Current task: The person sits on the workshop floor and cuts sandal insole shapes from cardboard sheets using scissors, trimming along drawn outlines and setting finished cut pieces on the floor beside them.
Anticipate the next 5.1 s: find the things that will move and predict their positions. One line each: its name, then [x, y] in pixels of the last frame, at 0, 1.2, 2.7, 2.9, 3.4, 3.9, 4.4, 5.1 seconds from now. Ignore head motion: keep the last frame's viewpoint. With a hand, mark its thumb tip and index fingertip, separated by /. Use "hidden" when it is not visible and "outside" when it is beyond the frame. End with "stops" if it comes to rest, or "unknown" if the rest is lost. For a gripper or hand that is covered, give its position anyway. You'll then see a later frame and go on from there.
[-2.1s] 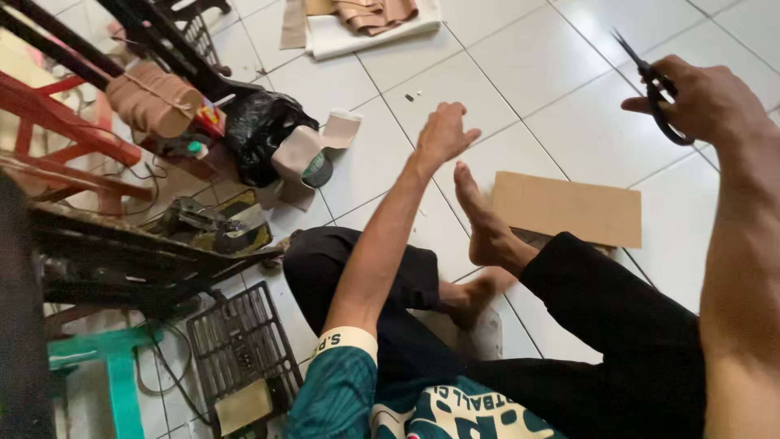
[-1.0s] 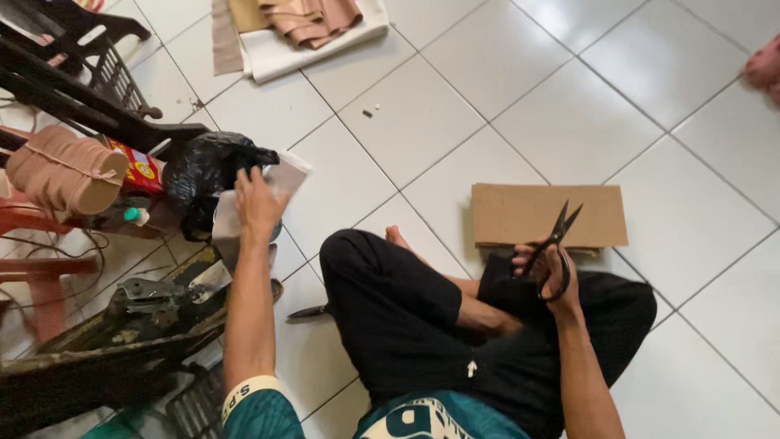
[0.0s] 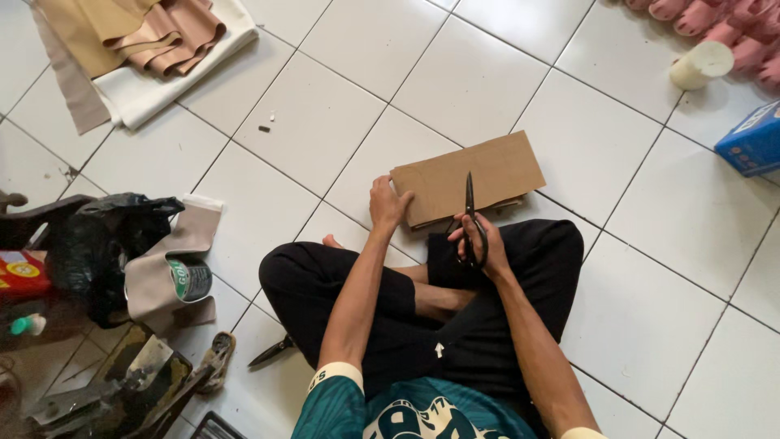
black scissors: [470, 222] [598, 304] [513, 179] [537, 229] [528, 288] [519, 342] [512, 323] [504, 314]
cardboard sheet with insole outlines: [468, 178] [468, 178] [468, 178] [455, 179] [469, 161] [546, 210] [532, 216] [528, 216]
left hand: [423, 181]/[392, 158] [369, 192]/[336, 169] [353, 146]/[338, 137] [413, 176]/[365, 169] [430, 174]/[419, 153] [465, 241]/[460, 214] [450, 242]/[454, 217] [437, 238]/[448, 214]
right hand: [454, 194]/[441, 197] [574, 287]/[586, 288] [493, 186]/[491, 176] [519, 223]/[507, 220] [515, 287]/[499, 279] [517, 343]/[493, 340] [508, 325]/[487, 322] [493, 317]/[483, 313]

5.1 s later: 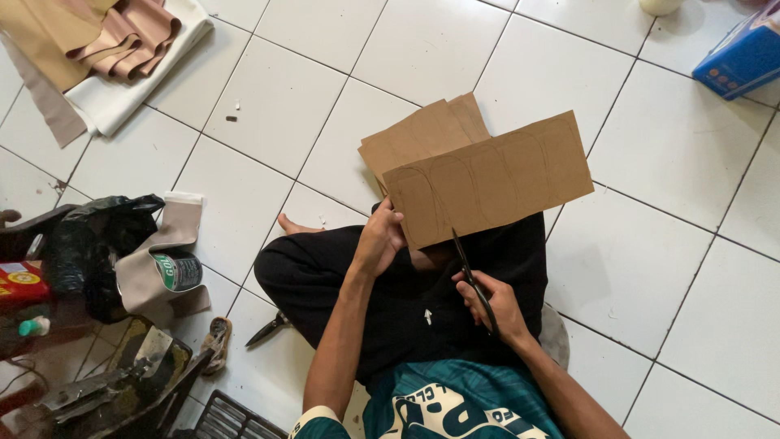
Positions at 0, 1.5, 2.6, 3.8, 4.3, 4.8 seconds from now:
cardboard sheet with insole outlines: [490, 179] [505, 171] [509, 167] [504, 172] [509, 178] [493, 187]
left hand: [397, 211]/[410, 186] [422, 218]/[419, 199] [425, 215]/[421, 200] [418, 226]/[410, 204] [429, 231]/[422, 210] [428, 227]/[419, 207]

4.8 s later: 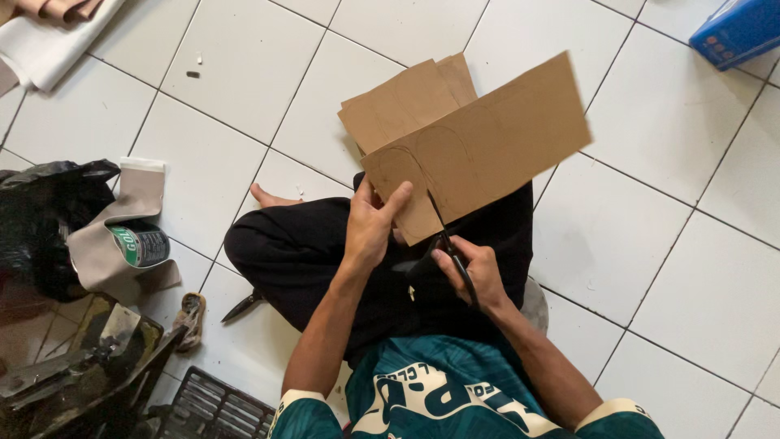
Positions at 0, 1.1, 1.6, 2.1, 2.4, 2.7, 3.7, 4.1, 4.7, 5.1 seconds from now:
black scissors: [448, 248] [450, 255] [449, 244] [450, 242] [449, 241] [448, 243] [446, 243] [449, 245] [450, 220] [451, 226]
cardboard sheet with insole outlines: [479, 149] [485, 157] [494, 169] [499, 176] [503, 186] [504, 198] [495, 215] [493, 226] [473, 205] [468, 208]
left hand: [410, 192]/[400, 171] [412, 201]/[408, 184] [412, 196]/[411, 186] [417, 201]/[417, 194] [418, 206]/[419, 198] [419, 211]/[419, 206] [416, 202]/[418, 204] [415, 205]/[416, 207] [417, 195]/[418, 192] [417, 198]/[421, 194]
right hand: [437, 254]/[436, 252] [434, 252]/[435, 232] [435, 247]/[433, 244] [431, 249]/[433, 234] [433, 251]/[435, 239] [440, 250]/[436, 239] [435, 253]/[435, 245] [438, 257]/[439, 246] [437, 235]/[437, 225] [441, 242]/[443, 226]

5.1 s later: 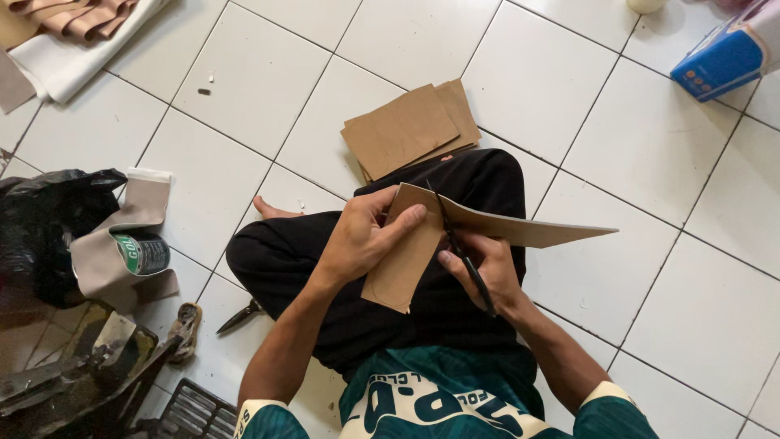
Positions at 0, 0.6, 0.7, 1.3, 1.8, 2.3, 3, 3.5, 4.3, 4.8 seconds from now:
black scissors: [452, 240] [465, 240] [465, 219] [371, 192] [382, 202] [389, 198] [378, 209] [383, 214] [401, 218] [400, 206]
cardboard sheet with insole outlines: [469, 222] [428, 212] [419, 189] [311, 190] [315, 202] [321, 204] [304, 217] [309, 220] [320, 189] [323, 172]
left hand: [421, 212]/[425, 209] [411, 192]/[419, 195] [394, 159]/[413, 142] [331, 171]/[283, 150] [340, 189]/[238, 193] [354, 194]/[327, 158] [337, 206]/[238, 187] [341, 217]/[250, 185] [351, 197]/[347, 183] [348, 183]/[335, 168]
right hand: [442, 255]/[444, 240] [454, 245]/[453, 236] [448, 222]/[448, 213] [351, 198]/[365, 201] [365, 215]/[371, 210] [372, 215]/[381, 209] [361, 224]/[366, 213] [371, 234]/[375, 224] [384, 235]/[390, 227] [385, 218]/[386, 212]

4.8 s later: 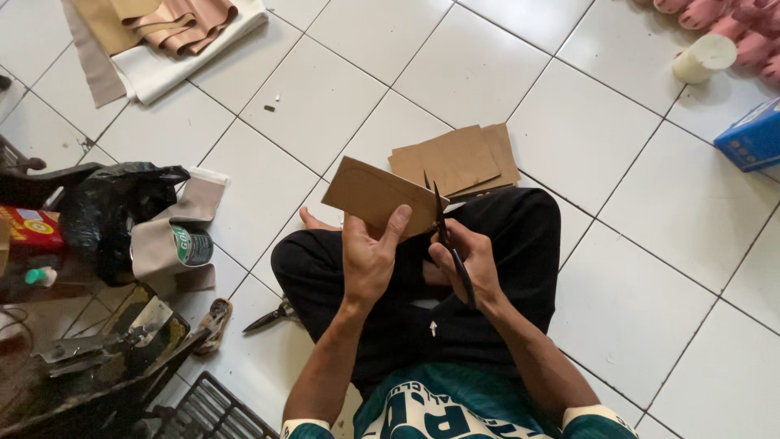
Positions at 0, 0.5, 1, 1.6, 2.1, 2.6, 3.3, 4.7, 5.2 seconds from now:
black scissors: [445, 237] [449, 242] [452, 246] [453, 247] [456, 249] [459, 241] [456, 245] [468, 247] [477, 250]
cardboard sheet with insole outlines: [381, 198] [385, 194] [388, 192] [401, 194] [403, 194] [409, 193] [412, 197] [425, 209] [439, 227]
left hand: [404, 210]/[392, 196] [408, 211]/[396, 195] [409, 215]/[401, 193] [414, 213]/[409, 195] [415, 213]/[410, 188] [412, 199]/[407, 174] [413, 195]/[411, 170] [418, 193]/[417, 169] [432, 209]/[429, 185]
right hand: [431, 246]/[429, 240] [433, 255]/[433, 246] [437, 263]/[441, 255] [440, 261]/[438, 252] [438, 264]/[442, 256] [440, 254]/[446, 257] [446, 261]/[438, 242] [447, 255]/[445, 242] [455, 257]/[448, 244]

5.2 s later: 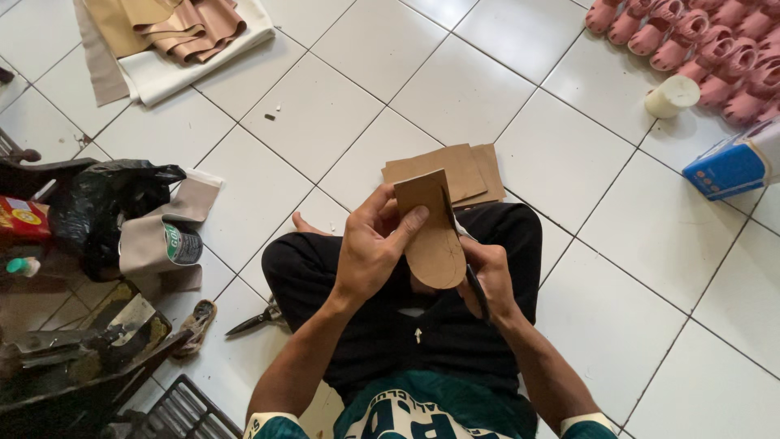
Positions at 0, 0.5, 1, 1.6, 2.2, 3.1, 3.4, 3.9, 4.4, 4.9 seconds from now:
black scissors: [464, 256] [465, 256] [465, 251] [465, 250] [465, 242] [465, 237] [462, 241] stops
cardboard sheet with insole outlines: [430, 229] [432, 230] [437, 239] [437, 239] [441, 245] [442, 242] [439, 248] [439, 254] [436, 259] [425, 257]
left hand: [425, 212]/[423, 191] [428, 203]/[427, 180] [433, 212]/[434, 188] [432, 215]/[429, 191] [438, 220]/[439, 196] [441, 222]/[429, 179] [439, 225]/[430, 182] [439, 232]/[429, 183] [439, 238]/[429, 187] [435, 233]/[414, 205]
right hand: [444, 261]/[438, 250] [441, 265]/[438, 246] [444, 272]/[437, 243] [438, 267]/[434, 239] [436, 268]/[436, 238] [434, 258]/[437, 225] [431, 260]/[436, 227] [436, 259]/[439, 226] [444, 250]/[439, 228] [447, 254]/[444, 242]

